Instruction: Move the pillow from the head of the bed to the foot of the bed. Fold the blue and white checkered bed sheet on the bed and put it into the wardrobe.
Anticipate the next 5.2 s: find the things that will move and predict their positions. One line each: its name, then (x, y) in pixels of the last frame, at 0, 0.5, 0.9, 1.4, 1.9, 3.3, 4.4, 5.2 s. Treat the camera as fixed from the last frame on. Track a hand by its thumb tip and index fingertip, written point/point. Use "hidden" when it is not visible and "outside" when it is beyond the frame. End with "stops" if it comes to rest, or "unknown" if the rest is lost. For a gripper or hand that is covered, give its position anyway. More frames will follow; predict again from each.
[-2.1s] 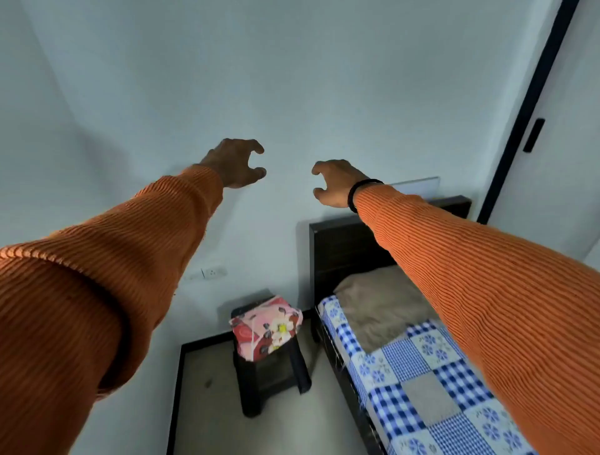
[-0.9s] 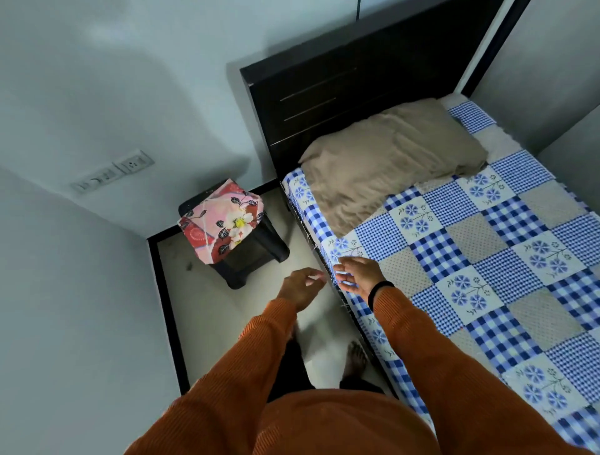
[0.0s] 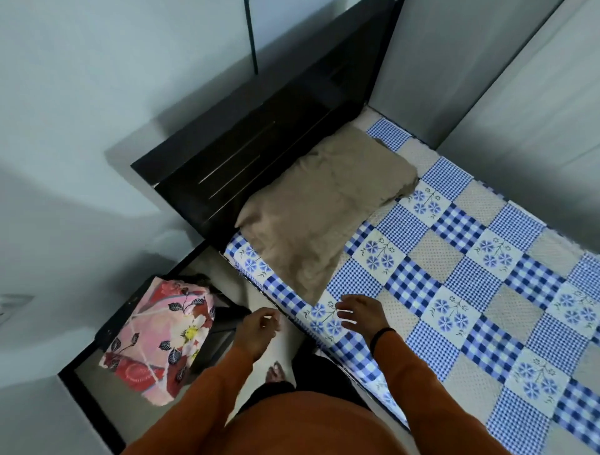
brown pillow: (319, 202) (319, 202) (331, 194) (338, 182) (392, 222) outside outside outside
left hand: (275, 319)/(280, 319) (290, 221)/(293, 217) (303, 172)/(291, 169) (321, 158)/(312, 165) (372, 190)/(363, 192) outside (572, 384)/(524, 364) (475, 364)/(471, 357)
right hand: (344, 304)/(341, 304) (360, 231)/(350, 237) (354, 207)/(359, 218) (360, 192)/(373, 197) (430, 237)/(449, 242) outside outside (496, 376)/(494, 370)

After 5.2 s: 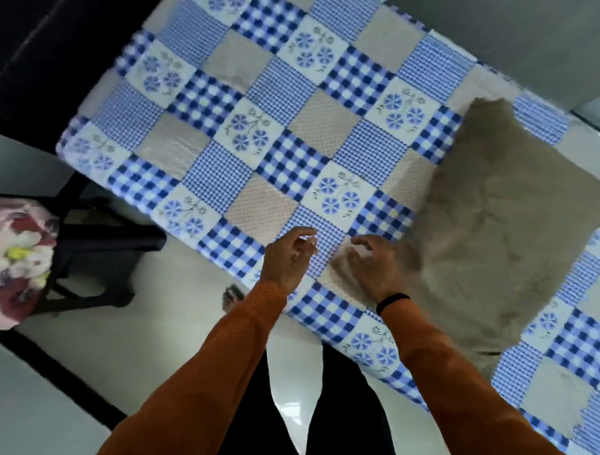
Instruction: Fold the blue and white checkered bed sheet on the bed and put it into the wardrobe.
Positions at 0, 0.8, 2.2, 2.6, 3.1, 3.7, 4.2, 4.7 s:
blue and white checkered bed sheet: (375, 178) (375, 178) (286, 102) (273, 93) (297, 100) (280, 156) (303, 144) (318, 139)
left hand: (313, 239)/(315, 232) (99, 164)/(105, 161) (99, 197)/(107, 195) (13, 152)/(16, 150) (71, 93)/(80, 101) (95, 60)/(98, 64) (144, 13)/(140, 20) outside
right hand: (350, 252)/(352, 245) (149, 143)/(156, 143) (72, 109)/(75, 108) (72, 109)/(69, 112) (89, 112)/(103, 109) (154, 25)/(154, 28) outside/(202, 9) outside

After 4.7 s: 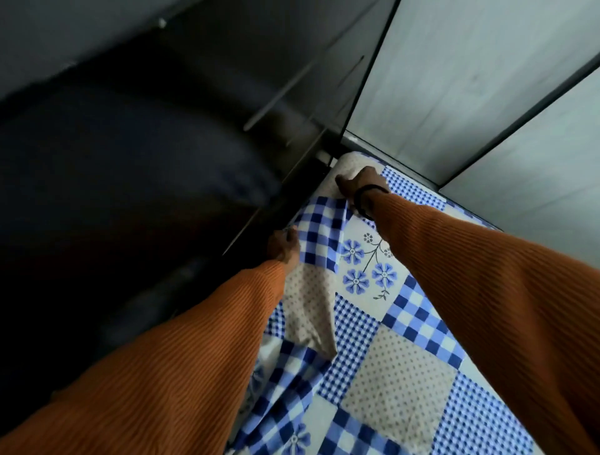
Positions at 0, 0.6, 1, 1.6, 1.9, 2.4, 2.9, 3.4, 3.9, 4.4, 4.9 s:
blue and white checkered bed sheet: (403, 356) (419, 345) (433, 358) (437, 373) (427, 373) (413, 381) (440, 388) outside outside outside outside
left hand: (292, 225)/(285, 232) (339, 181)/(339, 187) (390, 238)/(391, 233) (378, 199)/(352, 205) (364, 213)/(356, 196) (378, 208)/(370, 211) (385, 268)/(387, 241) (316, 379)/(294, 366) outside outside outside
right hand: (337, 177)/(355, 183) (391, 160)/(394, 173) (474, 219)/(468, 231) (455, 250)/(464, 259) (391, 169)/(395, 175) (394, 166)/(398, 158) (465, 191)/(479, 179) (452, 275)/(440, 253) (370, 449)/(333, 391) outside outside

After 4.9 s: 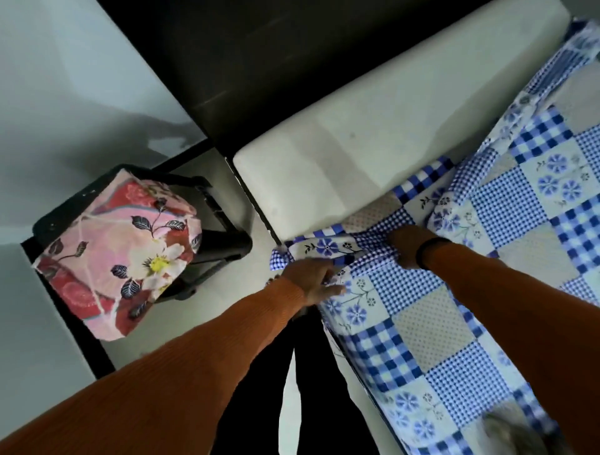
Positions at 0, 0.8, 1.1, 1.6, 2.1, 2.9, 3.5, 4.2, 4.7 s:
blue and white checkered bed sheet: (469, 314) (545, 314) (537, 318) (581, 306) (556, 259) (522, 203) (575, 250) (581, 261) (584, 271)
left hand: (345, 289)/(329, 279) (382, 338)/(369, 318) (427, 362)/(406, 357) (457, 263)/(440, 264) (491, 141)/(482, 143) (598, 37)/(549, 50) outside outside (587, 131)/outside
right hand: (399, 258)/(392, 247) (441, 297)/(429, 293) (464, 330)/(452, 321) (498, 281)/(496, 271) (523, 167)/(536, 165) outside outside unknown

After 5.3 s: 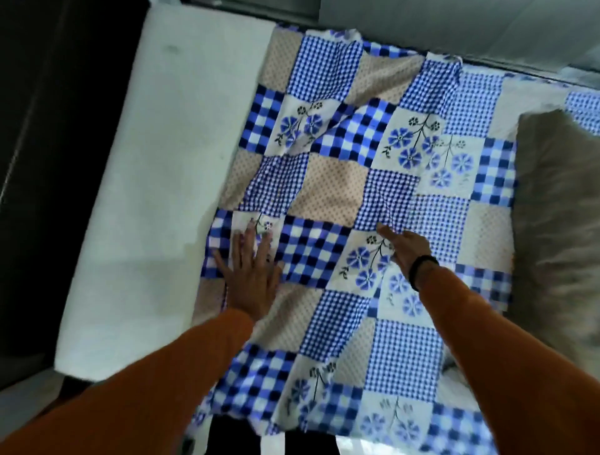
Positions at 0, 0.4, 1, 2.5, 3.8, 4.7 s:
blue and white checkered bed sheet: (403, 253) (395, 244) (382, 271) (408, 250) (381, 183) (385, 201)
left hand: (280, 263)/(267, 235) (319, 413)/(298, 400) (312, 436)/(312, 425) (438, 358)/(408, 350) (491, 151)/(475, 145) (485, 196)/(477, 193)
right hand: (374, 225)/(384, 239) (326, 331)/(339, 327) (323, 408)/(343, 410) (434, 310)/(431, 312) (490, 64)/(497, 67) (495, 124)/(494, 105)

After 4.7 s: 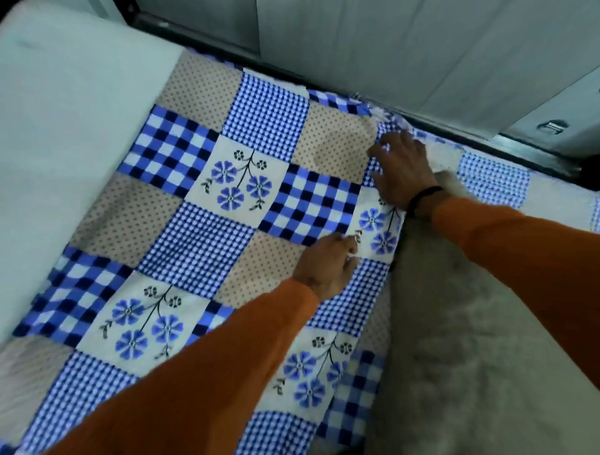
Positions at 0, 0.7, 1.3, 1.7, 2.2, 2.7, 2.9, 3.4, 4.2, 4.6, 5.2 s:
brown pillow: (487, 347) (487, 347) (487, 347) (487, 347) (475, 365) (534, 397) (554, 407) outside outside outside outside
blue and white checkered bed sheet: (291, 244) (286, 311) (298, 342) (318, 313) stops
left hand: (357, 255)/(353, 250) outside outside outside outside/(406, 388) outside/(525, 394) outside unknown
right hand: (379, 174)/(378, 153) outside outside outside (588, 453)/outside outside outside unknown

